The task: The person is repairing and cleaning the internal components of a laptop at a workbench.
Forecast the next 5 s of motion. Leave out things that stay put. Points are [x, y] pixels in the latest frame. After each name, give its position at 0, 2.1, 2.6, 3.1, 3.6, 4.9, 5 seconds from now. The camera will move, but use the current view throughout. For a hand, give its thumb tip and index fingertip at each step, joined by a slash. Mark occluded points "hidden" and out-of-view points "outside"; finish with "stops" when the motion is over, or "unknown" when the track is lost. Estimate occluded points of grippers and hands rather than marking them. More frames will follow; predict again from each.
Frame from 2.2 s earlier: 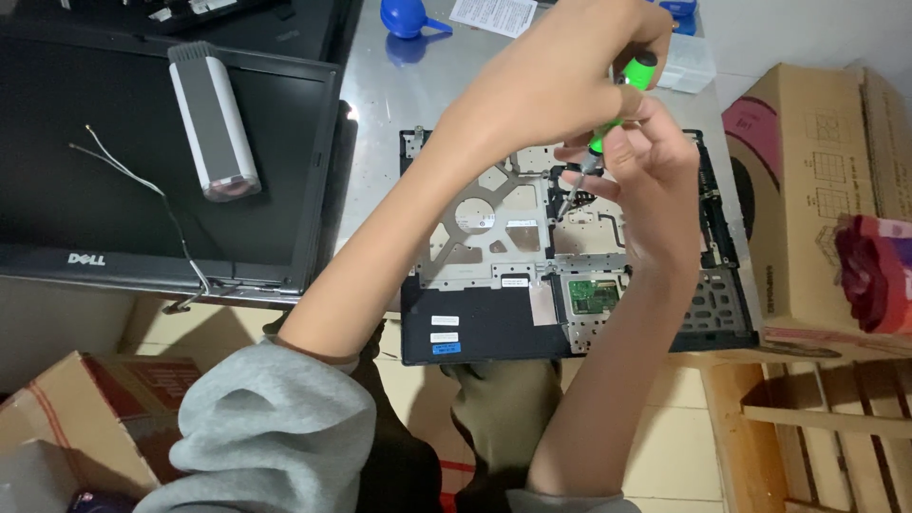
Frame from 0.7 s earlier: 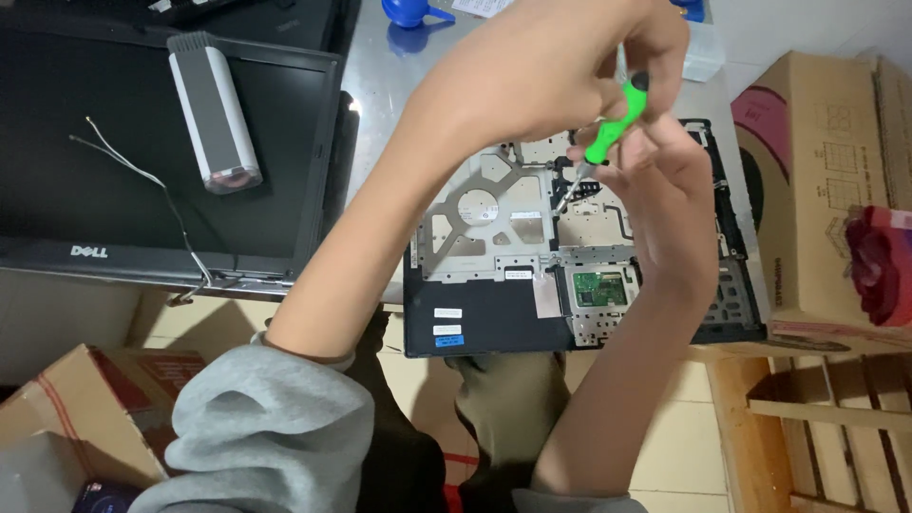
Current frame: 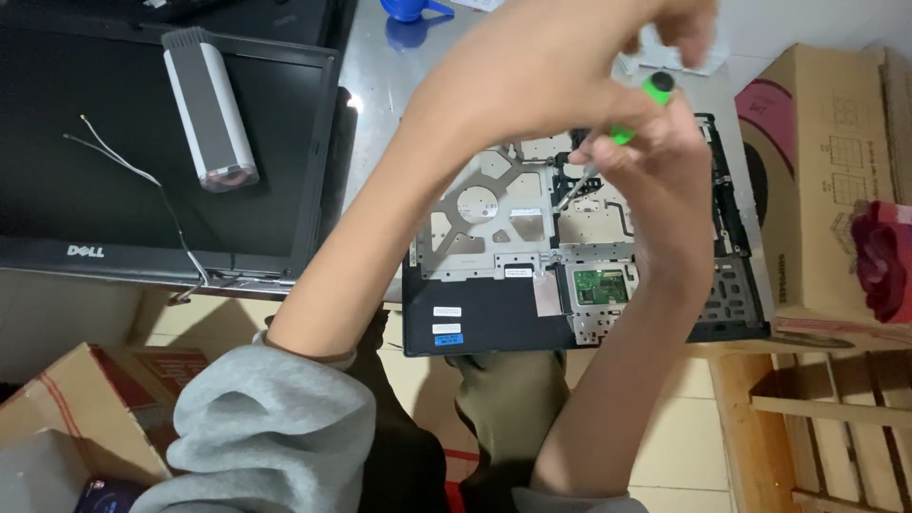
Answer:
green-handled screwdriver: [610, 145] [658, 157] [619, 141] [601, 89] [618, 50] [596, 95] [593, 97]
open laptop chassis with metal frame: [581, 234] [581, 234] [581, 234] [575, 177] [589, 172] stops
left hand: [639, 114]/[641, 74] [689, 125]/[671, 104] [654, 127]/[631, 99] [653, 64]/[611, 44] [635, 22]/outside [616, 73]/[604, 47] [609, 81]/[600, 56]

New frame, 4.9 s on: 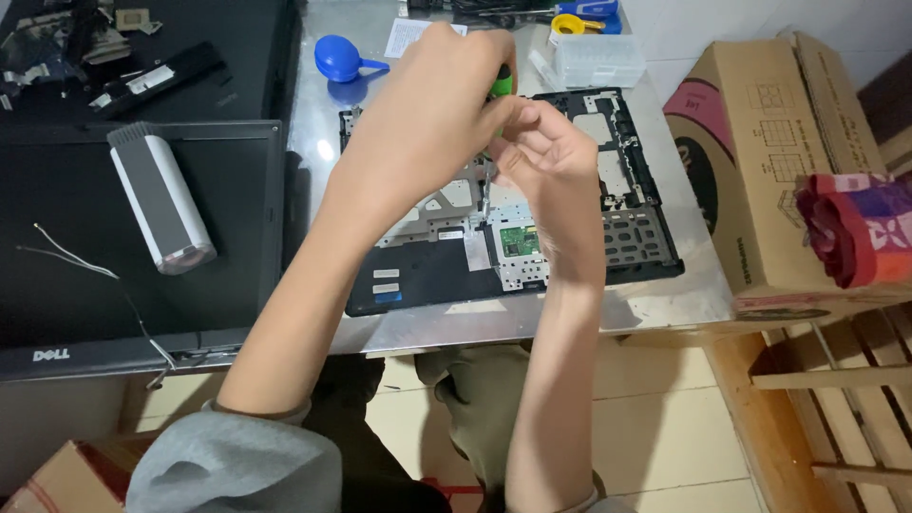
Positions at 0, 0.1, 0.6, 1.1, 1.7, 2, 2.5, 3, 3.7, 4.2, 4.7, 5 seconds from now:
green-handled screwdriver: [494, 125] [493, 127] [494, 147] [487, 147] [484, 149] [486, 147] [492, 142] [486, 142] [491, 154] [486, 153] stops
left hand: [506, 103]/[489, 84] [503, 111]/[489, 92] [523, 111]/[478, 95] [517, 109]/[479, 90] [456, 127]/[522, 89] [509, 117]/[482, 98] [526, 110]/[507, 75] [543, 98]/[487, 101] [492, 126]/[499, 108] [492, 121]/[489, 109] [517, 102]/[484, 91] [485, 127]/[506, 100]
right hand: [489, 147]/[491, 119] [487, 149]/[488, 125] [482, 171]/[480, 127] [476, 161]/[465, 143] [484, 141]/[460, 139] [473, 157]/[468, 124] [479, 155]/[494, 117] [480, 156]/[471, 131] [494, 147]/[464, 120] [491, 147]/[465, 135] stops

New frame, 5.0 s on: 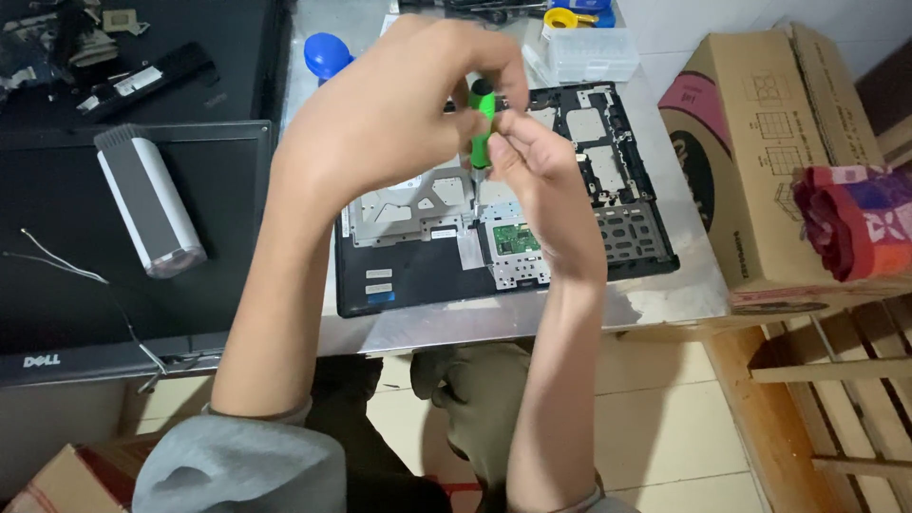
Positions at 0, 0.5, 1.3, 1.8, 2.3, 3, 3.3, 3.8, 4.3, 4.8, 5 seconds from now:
green-handled screwdriver: [480, 148] [568, 127] [568, 141] [574, 149] [581, 152] [568, 144] [576, 147] [574, 144] [576, 141] [575, 146] [583, 145]
left hand: [482, 127]/[503, 99] [593, 72]/[577, 50] [598, 97]/[579, 82] [620, 124]/[582, 95] [621, 107]/[606, 76] [593, 111]/[590, 78] [592, 135]/[613, 100] [588, 105]/[605, 83] [600, 107]/[591, 81] [613, 113]/[578, 82] [589, 120]/[628, 99]
right hand: [484, 142]/[466, 139] [556, 160]/[556, 124] [557, 164]/[554, 144] [573, 162]/[576, 137] [561, 150]/[582, 108] [573, 143]/[564, 114] [578, 144]/[571, 127] [580, 142]/[564, 137] [568, 143]/[573, 114] [553, 160]/[575, 121] [582, 147]/[579, 137]

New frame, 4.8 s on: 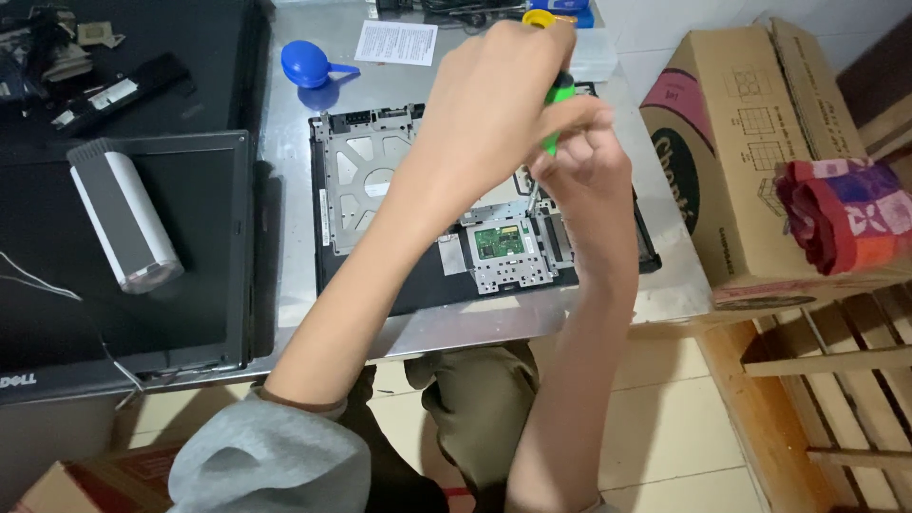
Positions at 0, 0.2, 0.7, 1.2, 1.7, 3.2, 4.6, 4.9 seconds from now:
green-handled screwdriver: [550, 144] [557, 142] [550, 141] [628, 117] [655, 126] [657, 132] [688, 133] [685, 136]
left hand: [584, 110]/[548, 81] [560, 118]/[596, 96] [556, 112]/[573, 91] [646, 110]/[664, 75] [688, 107]/[684, 70] [690, 116]/[691, 88] [678, 165]/[664, 141] [670, 166]/[670, 159]
right hand: [529, 158]/[550, 119] [556, 145]/[554, 135] [553, 138]/[543, 140] [623, 139]/[625, 124] [642, 146]/[636, 133] [653, 152]/[666, 126] [723, 85]/[748, 66] [723, 91]/[718, 61]

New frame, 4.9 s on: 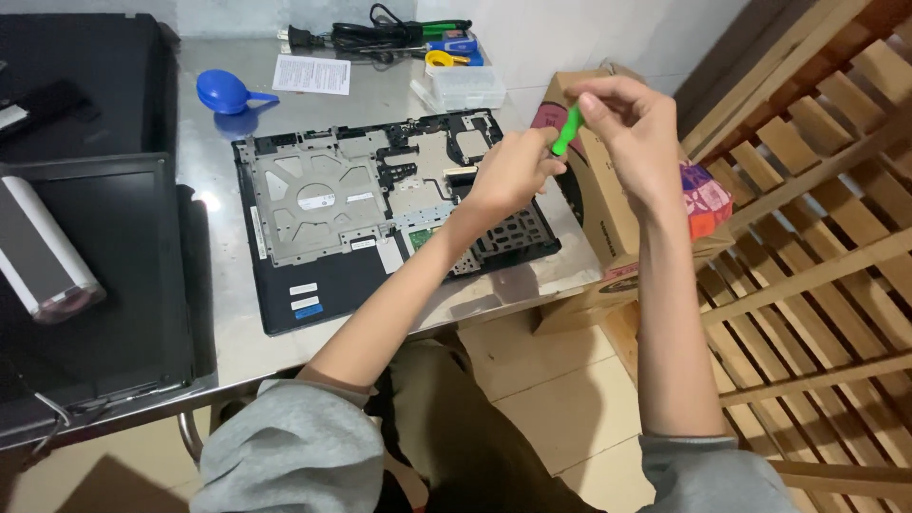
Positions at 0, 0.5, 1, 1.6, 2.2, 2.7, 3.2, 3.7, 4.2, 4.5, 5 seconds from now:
green-handled screwdriver: [561, 144] [564, 141] [569, 137] [568, 138] [565, 143] [562, 141] [573, 146] [570, 140] [591, 115] [566, 95] [551, 95]
left hand: [555, 170]/[554, 164] [553, 172]/[548, 171] [566, 156]/[565, 143] [563, 159]/[560, 153] [553, 168]/[554, 164] [553, 170]/[551, 165] [487, 123]/[519, 88] [451, 95]/[463, 40] [452, 109]/[454, 57] stops
right hand: [580, 107]/[573, 87] [570, 109]/[582, 81] [589, 110]/[594, 77] [594, 99]/[587, 74] [567, 109]/[572, 88] [567, 115]/[570, 89] [583, 110]/[590, 90] [575, 111]/[589, 78] [607, 91]/[615, 55] [585, 73]/[590, 38] [568, 68]/[570, 36]

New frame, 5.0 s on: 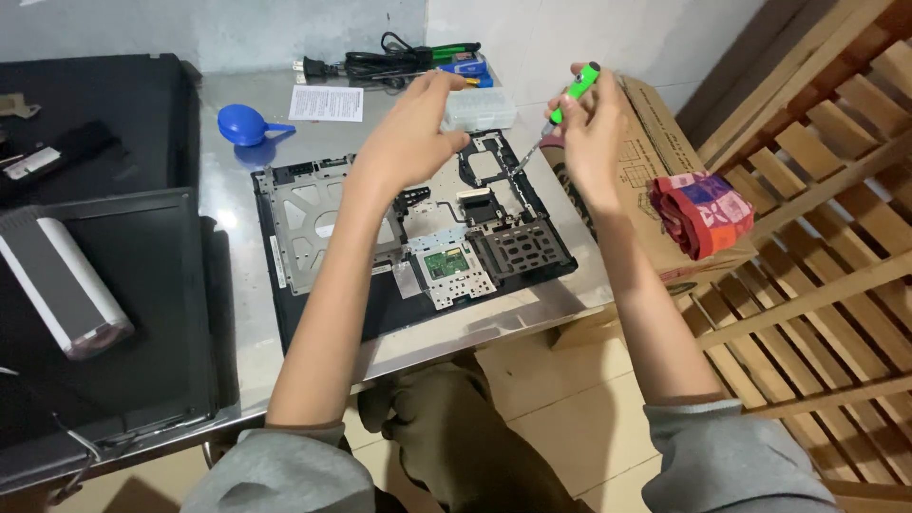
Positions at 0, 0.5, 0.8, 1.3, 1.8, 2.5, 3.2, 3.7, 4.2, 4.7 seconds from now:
green-handled screwdriver: [557, 117] [560, 107] [546, 111] [541, 109] [541, 113] [547, 111] [538, 109] [547, 114] [540, 110] [555, 115]
left hand: [456, 139]/[459, 83] [477, 143]/[477, 88] [477, 145]/[477, 89] [475, 146]/[477, 89] [476, 147]/[477, 90] [479, 148]/[469, 121] [475, 146]/[468, 112] [477, 148]/[469, 109] [481, 140]/[487, 87] [492, 143]/[504, 86]
right hand: [574, 91]/[575, 60] [571, 89]/[575, 55] [559, 90]/[561, 49] [559, 77]/[558, 43] [560, 66]/[550, 47] [543, 62]/[551, 44] [548, 69]/[545, 44] [540, 70]/[546, 65] [567, 64]/[561, 55] [548, 78]/[555, 84]

